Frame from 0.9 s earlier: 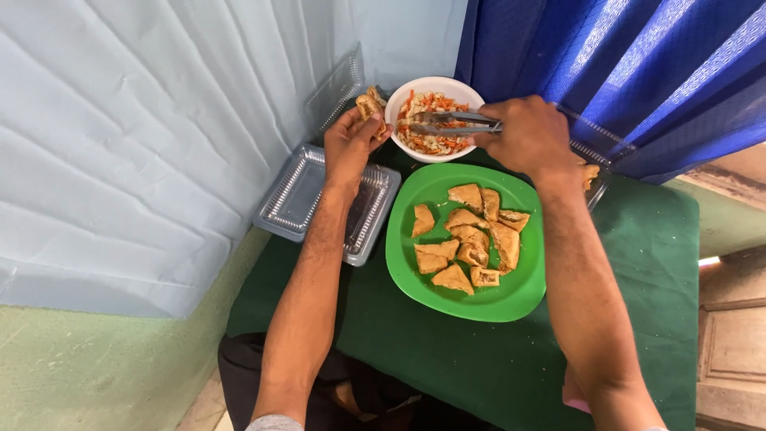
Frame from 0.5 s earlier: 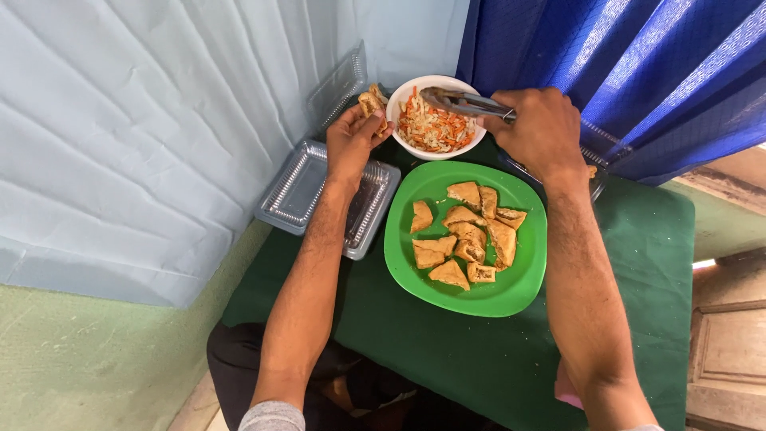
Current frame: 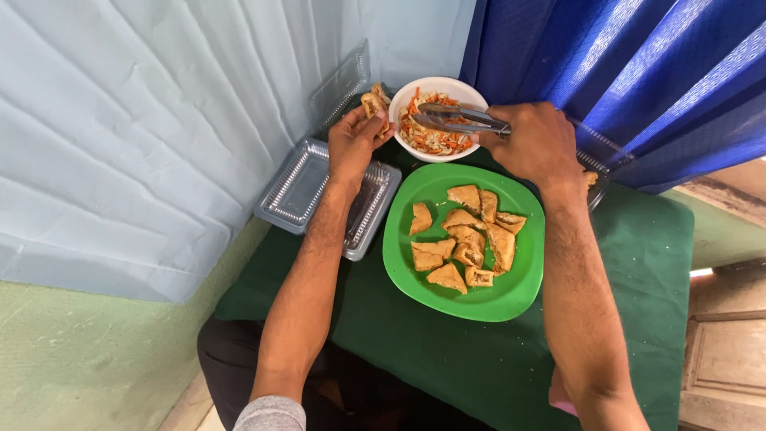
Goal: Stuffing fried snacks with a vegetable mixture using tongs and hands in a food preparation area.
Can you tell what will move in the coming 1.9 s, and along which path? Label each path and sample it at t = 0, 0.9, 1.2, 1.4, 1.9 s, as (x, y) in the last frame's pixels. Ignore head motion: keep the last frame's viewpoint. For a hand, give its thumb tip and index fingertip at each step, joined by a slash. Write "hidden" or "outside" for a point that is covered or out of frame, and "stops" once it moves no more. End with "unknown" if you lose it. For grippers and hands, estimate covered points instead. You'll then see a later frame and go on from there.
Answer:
right hand: (477, 136)/(479, 122) (479, 123)/(483, 122) (495, 128)/(493, 118) (475, 141)/(477, 115) (485, 123)/(485, 122)

